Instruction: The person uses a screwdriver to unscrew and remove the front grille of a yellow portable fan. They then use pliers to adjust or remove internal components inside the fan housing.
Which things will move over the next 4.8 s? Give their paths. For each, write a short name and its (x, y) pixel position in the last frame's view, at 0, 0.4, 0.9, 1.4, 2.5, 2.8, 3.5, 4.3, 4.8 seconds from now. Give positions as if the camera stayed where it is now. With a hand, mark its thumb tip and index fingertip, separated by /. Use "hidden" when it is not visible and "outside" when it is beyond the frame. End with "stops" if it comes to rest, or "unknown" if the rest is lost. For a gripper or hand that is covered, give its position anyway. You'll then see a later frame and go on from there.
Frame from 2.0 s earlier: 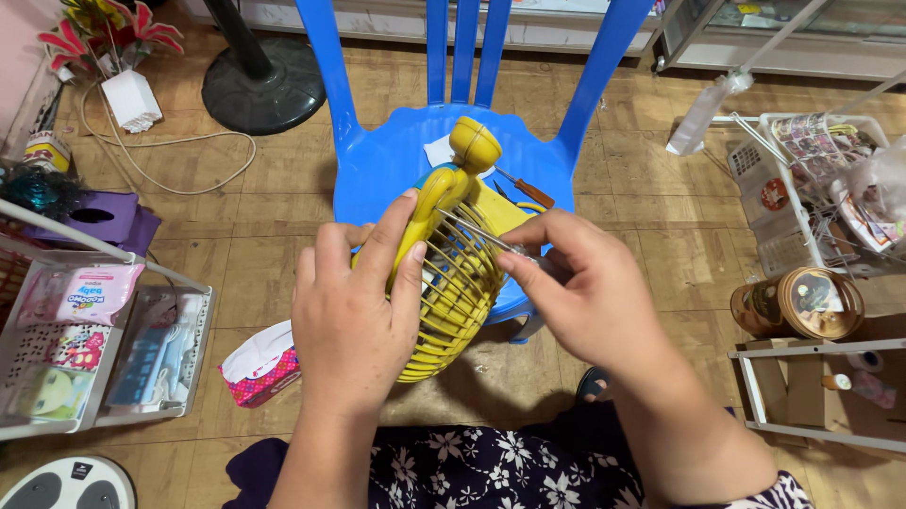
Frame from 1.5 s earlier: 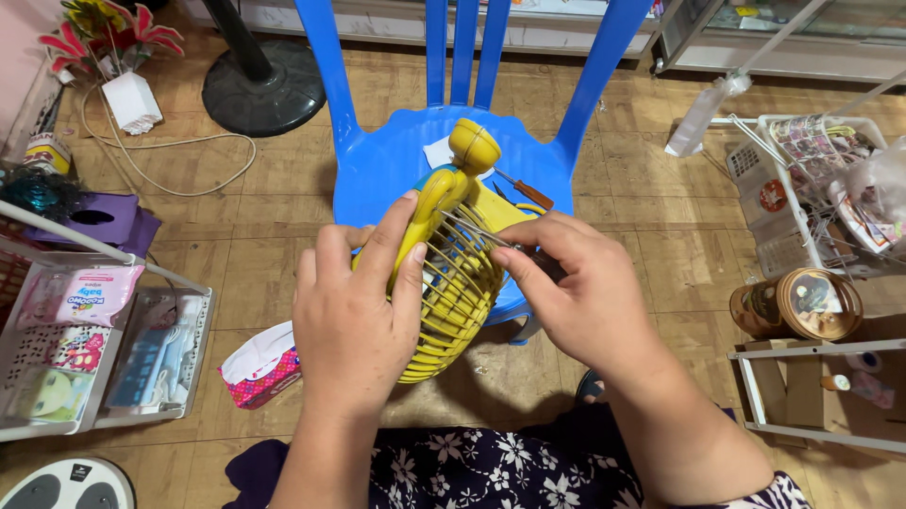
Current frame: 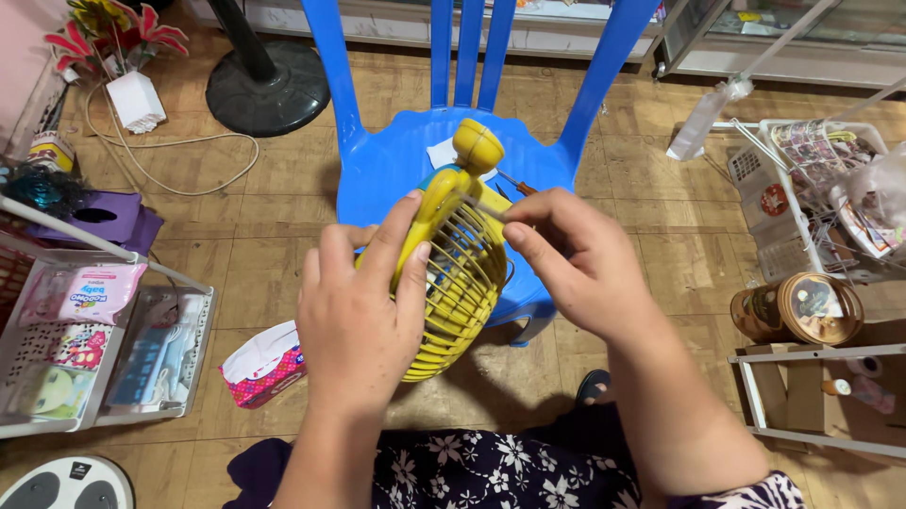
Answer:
yellow portable fan: (447, 271) (456, 271) (440, 269) (439, 269) (440, 223) (447, 219) (439, 206) stops
clear-handled screwdriver: (501, 216) (523, 223) (482, 238) (482, 243) (487, 215) (485, 195) (499, 184) (487, 189) (491, 189)
left hand: (426, 252)/(414, 199) (436, 258)/(430, 205) (413, 249)/(401, 196) (413, 249)/(401, 196) (422, 222)/(417, 168) (424, 208)/(425, 157) (421, 202)/(420, 151) stops
right hand: (508, 237)/(510, 226) (488, 242)/(486, 230) (489, 257)/(474, 233) (493, 254)/(470, 242) (481, 225)/(483, 213) (493, 197)/(487, 196) (489, 188)/(502, 184) (479, 195)/(482, 184) (478, 194)/(486, 185)

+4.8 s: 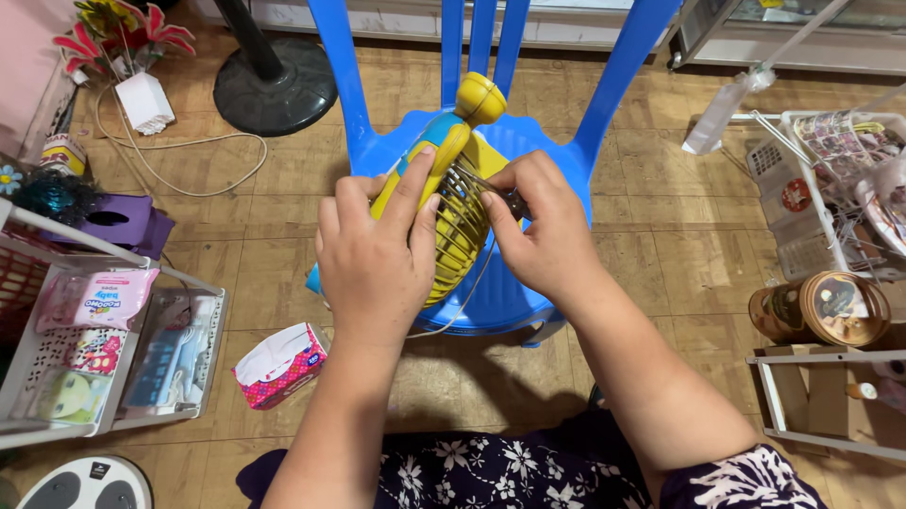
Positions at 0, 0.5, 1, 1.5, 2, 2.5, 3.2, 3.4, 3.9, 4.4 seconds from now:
yellow portable fan: (447, 209) (447, 208) (462, 215) (462, 215) (461, 214) (432, 200) (382, 185) (378, 185) (406, 210) (401, 270)
clear-handled screwdriver: (501, 194) (500, 194) (528, 193) (531, 188) (533, 186) (571, 150) (565, 140) (563, 137) (559, 130) (563, 188)
left hand: (433, 203)/(429, 153) (433, 205)/(428, 153) (453, 213)/(454, 163) (455, 212)/(455, 160) (455, 213)/(457, 160) (412, 196)/(402, 144) (353, 180)/(327, 126) (346, 177)/(322, 128) (352, 197)/(327, 151) (323, 236)/(315, 201)
right hand: (488, 199)/(496, 190) (490, 199)/(500, 192) (482, 184)/(481, 180) (478, 182)/(485, 178) (483, 179)/(486, 178) (540, 151)/(549, 146) (479, 161)/(483, 152) (496, 143)/(498, 141) (536, 126)/(531, 127) (551, 222)/(548, 199)

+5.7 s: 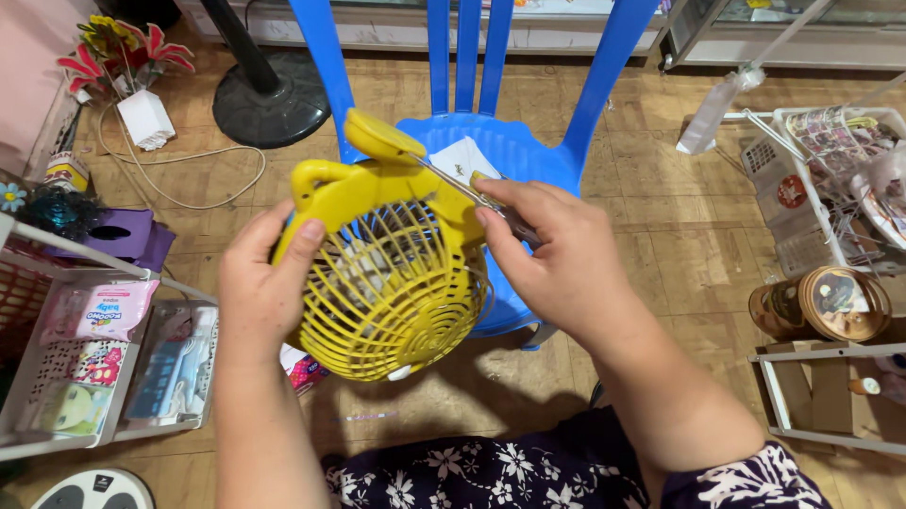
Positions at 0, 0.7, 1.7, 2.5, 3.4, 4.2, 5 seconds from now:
yellow portable fan: (391, 262) (378, 269) (416, 266) (428, 268) (429, 266) (439, 269) (410, 302)
clear-handled screwdriver: (481, 201) (453, 205) (512, 197) (527, 195) (524, 200) (541, 203) (534, 217)
left hand: (316, 225)/(312, 203) (306, 227)/(304, 202) (367, 230)/(345, 196) (391, 236)/(365, 203) (397, 237)/(370, 204) (418, 246)/(389, 206) (441, 287)/(422, 235)
right hand: (484, 215)/(484, 186) (455, 221)/(460, 198) (517, 215)/(527, 209) (533, 207)/(538, 201) (514, 209)/(523, 194) (527, 211)/(544, 194) (481, 258)/(485, 218)

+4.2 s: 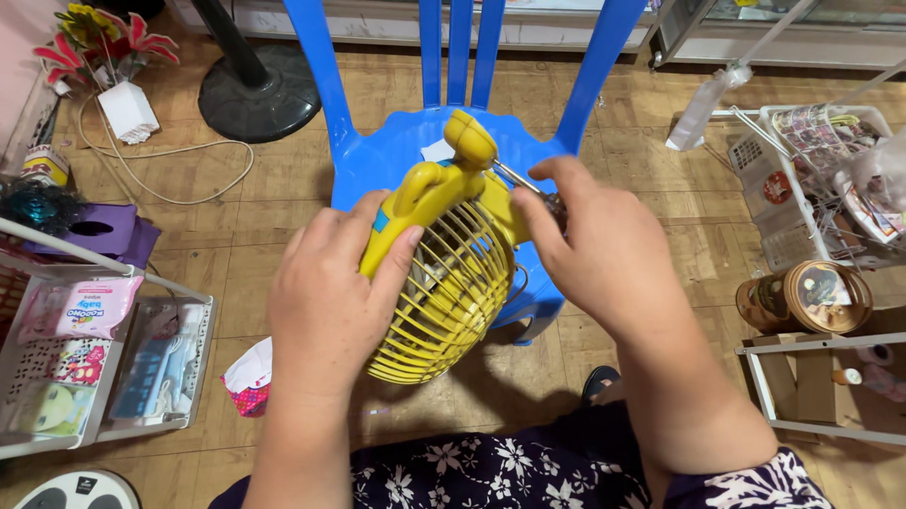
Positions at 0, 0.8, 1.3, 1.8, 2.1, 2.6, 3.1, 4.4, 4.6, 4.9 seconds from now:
yellow portable fan: (436, 260) (406, 294) (400, 205) (365, 192) (366, 183) (351, 188) (225, 171) (284, 173) (298, 174) (326, 185)
clear-handled screwdriver: (538, 194) (530, 210) (554, 189) (509, 210) (503, 218) (500, 223) (502, 298) (411, 299) (419, 292) (423, 294)
left hand: (416, 236)/(385, 197) (438, 279)/(419, 226) (374, 211)/(326, 148) (296, 320)/(294, 265) (345, 321)/(333, 253) (366, 289)/(325, 250) (302, 290)/(273, 256) (351, 282)/(318, 253) (358, 286)/(311, 262) (373, 285)/(326, 263)
right hand: (524, 202)/(541, 185) (477, 251)/(481, 211) (504, 206)/(511, 185) (482, 211)/(469, 208) (479, 207)/(465, 206) (484, 189)/(470, 205) (520, 315)/(506, 281) (415, 315)/(426, 307) (421, 296)/(438, 294) (425, 297)/(443, 294)

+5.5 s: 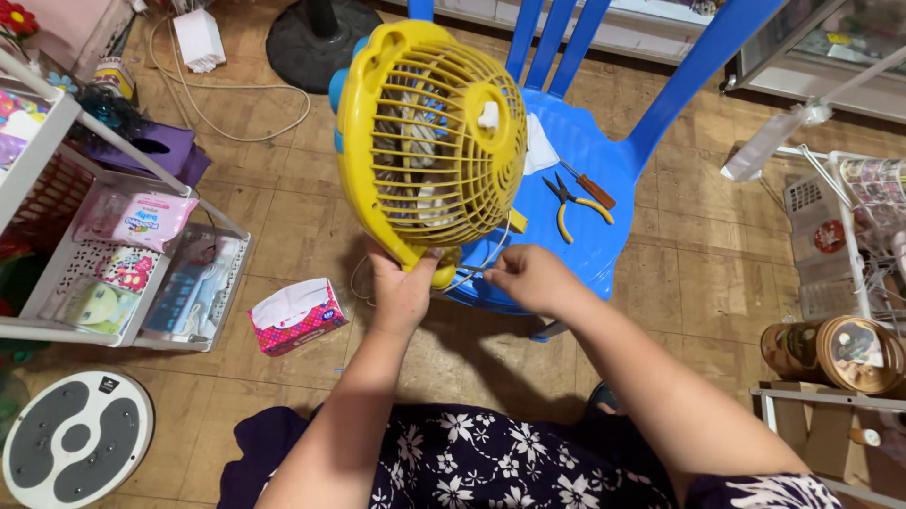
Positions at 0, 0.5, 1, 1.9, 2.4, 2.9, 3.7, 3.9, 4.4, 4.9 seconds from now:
yellow portable fan: (428, 144) (426, 139) (438, 143) (462, 148) (468, 150) (489, 155) (460, 143) (452, 142) stops
left hand: (437, 249)/(394, 215) (432, 245)/(390, 213) (434, 247)/(396, 213) (442, 250)/(406, 214) (442, 252)/(404, 212) (448, 255)/(414, 212) (440, 250)/(405, 214) stops
right hand: (487, 276)/(503, 284) (483, 265)/(490, 288) (476, 285)/(488, 273) (481, 291)/(487, 291) (485, 287)/(492, 277) (487, 292)/(494, 289) (493, 283)/(487, 289) (494, 277)/(487, 290) (486, 278)/(494, 285) (482, 283)/(491, 291)

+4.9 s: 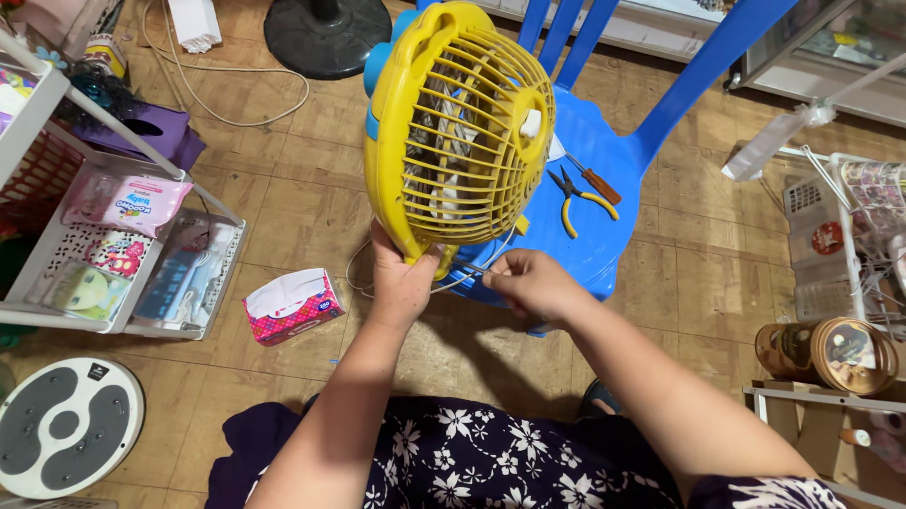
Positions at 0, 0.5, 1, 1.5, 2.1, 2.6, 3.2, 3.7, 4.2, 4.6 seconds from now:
yellow portable fan: (457, 131) (467, 136) (454, 129) (454, 130) (459, 127) (451, 126) (442, 123) (454, 126) (464, 127) (433, 121)
left hand: (440, 242)/(406, 207) (445, 243)/(409, 208) (437, 241)/(401, 203) (437, 241)/(401, 202) (437, 239)/(402, 202) (435, 237)/(401, 201) (433, 237)/(390, 198) (436, 236)/(403, 203) (438, 237)/(401, 201) (429, 230)/(387, 197)
right hand: (486, 279)/(495, 287) (483, 281)/(486, 289) (482, 285)/(487, 274) (479, 276)/(490, 272) (472, 275)/(497, 269) (490, 268)/(497, 266) (484, 270)/(497, 264) (489, 270)/(499, 268) (484, 262)/(488, 268) (486, 269)/(493, 255)

